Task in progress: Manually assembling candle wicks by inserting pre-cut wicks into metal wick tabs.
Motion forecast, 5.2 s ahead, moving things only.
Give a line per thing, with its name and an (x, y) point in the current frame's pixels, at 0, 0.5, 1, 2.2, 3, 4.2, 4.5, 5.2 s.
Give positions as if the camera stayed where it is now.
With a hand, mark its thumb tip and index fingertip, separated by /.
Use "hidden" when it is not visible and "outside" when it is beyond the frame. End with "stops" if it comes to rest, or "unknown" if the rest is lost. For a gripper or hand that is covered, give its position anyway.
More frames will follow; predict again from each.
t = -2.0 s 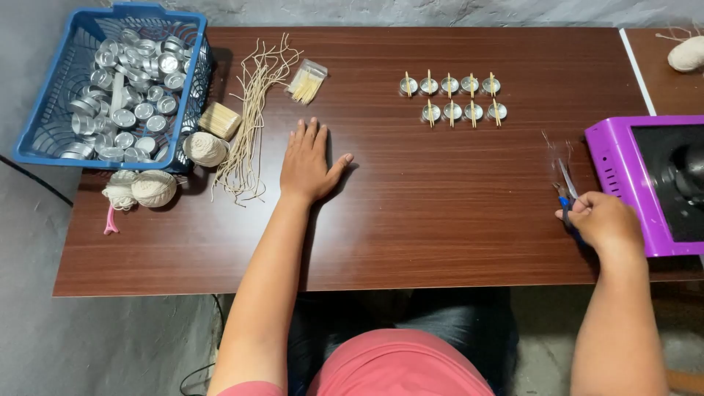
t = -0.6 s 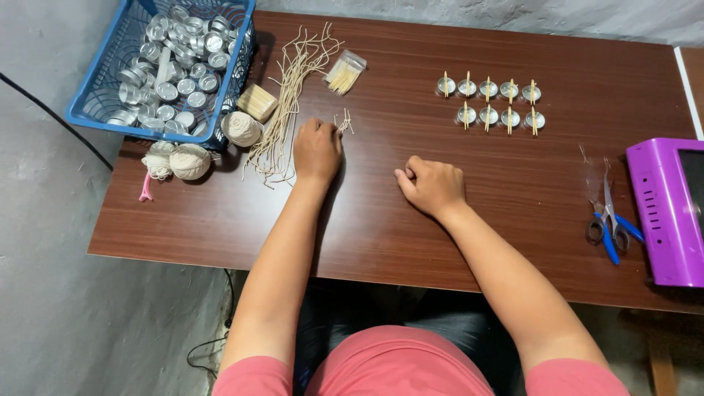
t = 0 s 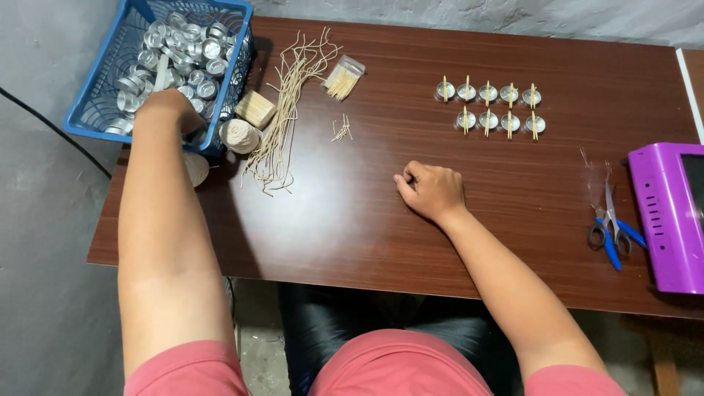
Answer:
small round metal tin: hidden hidden (339, 110) (410, 180) (414, 172) (418, 167) stops
small round metal tin lid: hidden hidden (334, 114) (404, 185) (404, 179) (372, 162) (388, 178) (394, 180)
left hand: (192, 128)/(182, 129) (175, 123)/(171, 121) (328, 118)/(321, 86) (394, 161)/(415, 180) (397, 163)/(410, 175) (360, 143)/(388, 155) (383, 150)/(400, 180) (384, 154)/(407, 182)
right hand: (399, 177)/(409, 183) (397, 177)/(408, 184) (401, 176)/(405, 171) (395, 194)/(409, 168) (407, 186)/(405, 160) (406, 183)/(413, 155) (389, 195)/(398, 162) (390, 191)/(399, 167)

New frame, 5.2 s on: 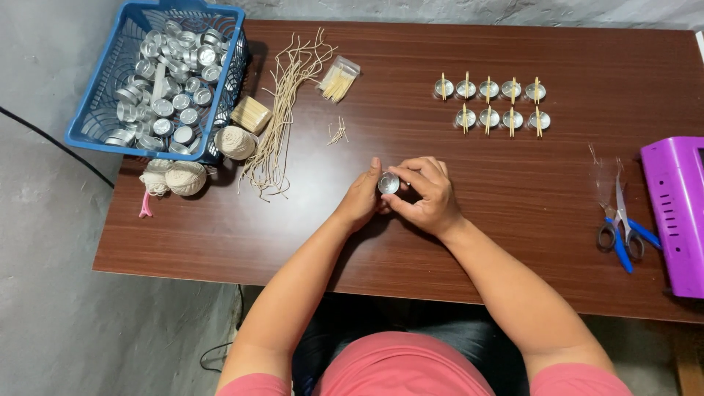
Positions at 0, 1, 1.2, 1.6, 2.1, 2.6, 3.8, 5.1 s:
small round metal tin lid: (388, 183) (308, 167) stops
left hand: (377, 157)/(403, 184) (317, 119)/(318, 116) (319, 99)/(320, 100) (320, 97)/(316, 100) (310, 94)/(311, 99) (315, 98)/(314, 98) (414, 173)/(416, 170) (405, 184)/(407, 177)
right hand: (383, 196)/(390, 170) (399, 186)/(400, 159) (398, 186)/(400, 158) (397, 186)/(400, 159) (396, 186)/(399, 160) (396, 184)/(399, 158) (418, 164)/(407, 165) (415, 164)/(409, 172)

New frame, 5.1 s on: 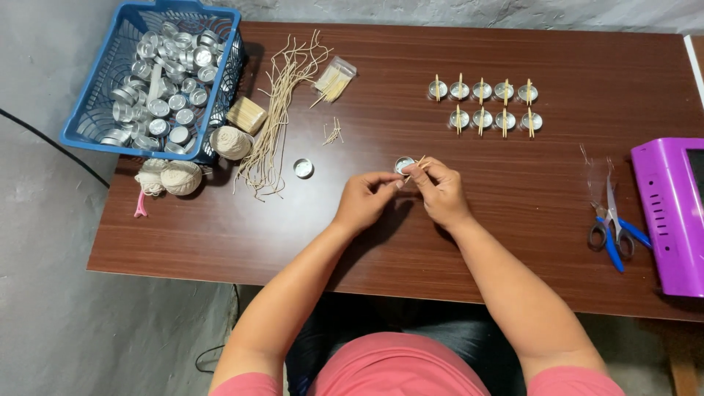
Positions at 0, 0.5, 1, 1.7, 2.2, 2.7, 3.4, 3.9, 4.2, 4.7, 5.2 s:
small bunch of toothpicks: (414, 171) (419, 163) (425, 166) (407, 173) (404, 170) (400, 167) (401, 166) (401, 170) (400, 170) (397, 170) (395, 175)
short pre-cut wick: hidden hidden (343, 113) (400, 172) (399, 174) (397, 171) (403, 170) (400, 170) (399, 170) (397, 170) (394, 173)
left hand: (400, 185)/(402, 178) (319, 132)/(310, 129) (337, 122)/(332, 116) (398, 171)/(401, 171) (401, 174)/(404, 175) (396, 171)/(400, 172) (400, 170)/(401, 172) (401, 165)/(404, 162) (400, 164)/(402, 163) (400, 162)/(401, 162) (393, 159)/(394, 160)
right hand: (410, 165)/(404, 173) (408, 165)/(406, 170) (416, 163)/(407, 164) (406, 180)/(411, 178) (407, 177)/(411, 176) (404, 178)/(405, 169) (407, 173)/(407, 169) (403, 175)/(401, 171) (403, 175)/(400, 170) (400, 176)/(397, 171) (399, 181)/(392, 186)

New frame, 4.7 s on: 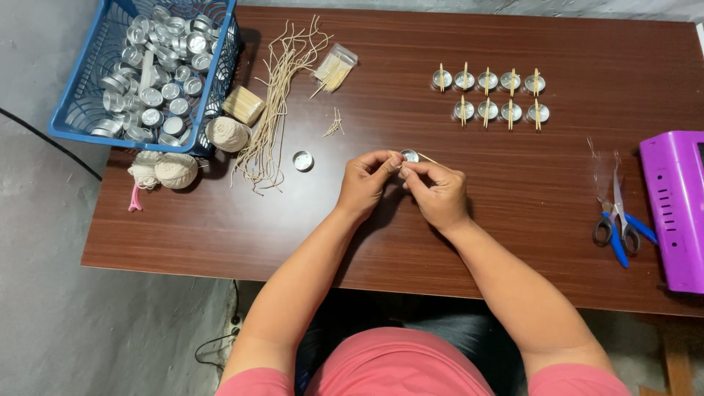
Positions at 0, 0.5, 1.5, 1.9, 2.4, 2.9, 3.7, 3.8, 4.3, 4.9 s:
small bunch of toothpicks: (400, 163) (398, 168) (407, 153) (404, 151) (401, 155) (418, 177) (415, 173) (415, 173) (414, 167) (415, 166)
left hand: (403, 154)/(404, 154) (396, 151)/(397, 152) (391, 153)/(392, 149) (408, 163)/(414, 162) (403, 162)/(409, 164) (415, 183)/(420, 188) (415, 176)/(421, 183) stops
right hand: (403, 169)/(400, 164) (402, 174)/(395, 180) (411, 165)/(402, 173) (411, 167)/(402, 178) (413, 170)/(410, 177) (422, 165)/(412, 167) (417, 158)/(410, 165) (417, 157)/(409, 164) (466, 144)/(462, 131) (600, 147)/(597, 150)

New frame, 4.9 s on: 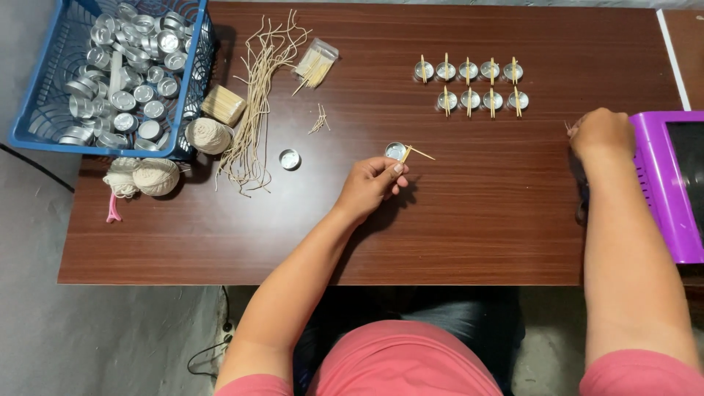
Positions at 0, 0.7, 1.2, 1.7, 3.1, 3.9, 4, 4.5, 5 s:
small bunch of toothpicks: (404, 157) (404, 156) (414, 171) (422, 182) (418, 180) (417, 178) stops
thin wire piece: hidden hidden (441, 163) (425, 185) (418, 184) (419, 179) stops
left hand: (401, 166)/(407, 172) (400, 165)/(407, 171) (409, 178)/(414, 183) (416, 187)/(418, 194) (412, 186)/(414, 191) (411, 184)/(413, 191) (412, 183)/(414, 190) (412, 181)/(415, 167) (409, 184)/(415, 170)
right hand: (578, 130)/(575, 133) (600, 125)/(596, 133) (447, 155)/(440, 146) (423, 184)/(414, 178) (415, 185)/(410, 177) (418, 179)/(419, 175) stops

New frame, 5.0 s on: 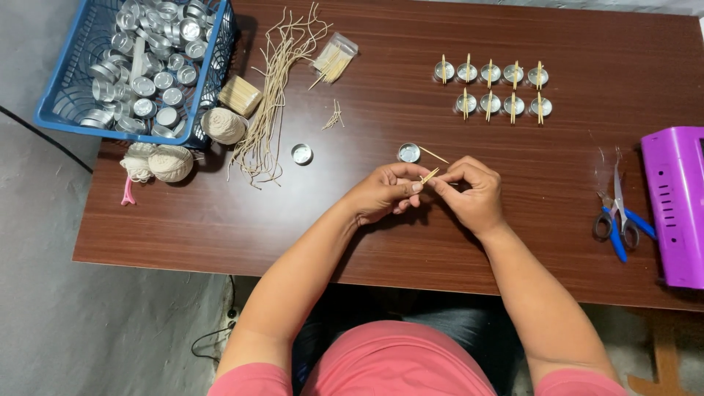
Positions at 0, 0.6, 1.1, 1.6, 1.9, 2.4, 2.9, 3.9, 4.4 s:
small bunch of toothpicks: (428, 177) (424, 168) (424, 183) (441, 194) (429, 172) (424, 184) (435, 190) (428, 179) (433, 179)
thin wire piece: (430, 179) (427, 174) (426, 182) (435, 197) (426, 177) hidden hidden hidden hidden
left hand: (421, 187)/(429, 173) (418, 175)/(421, 164) (422, 185)/(428, 180) (429, 194)/(437, 192) (417, 176)/(425, 172) (415, 187)/(427, 179) (419, 193)/(430, 192) (416, 180)/(428, 176) (418, 179)/(429, 174)

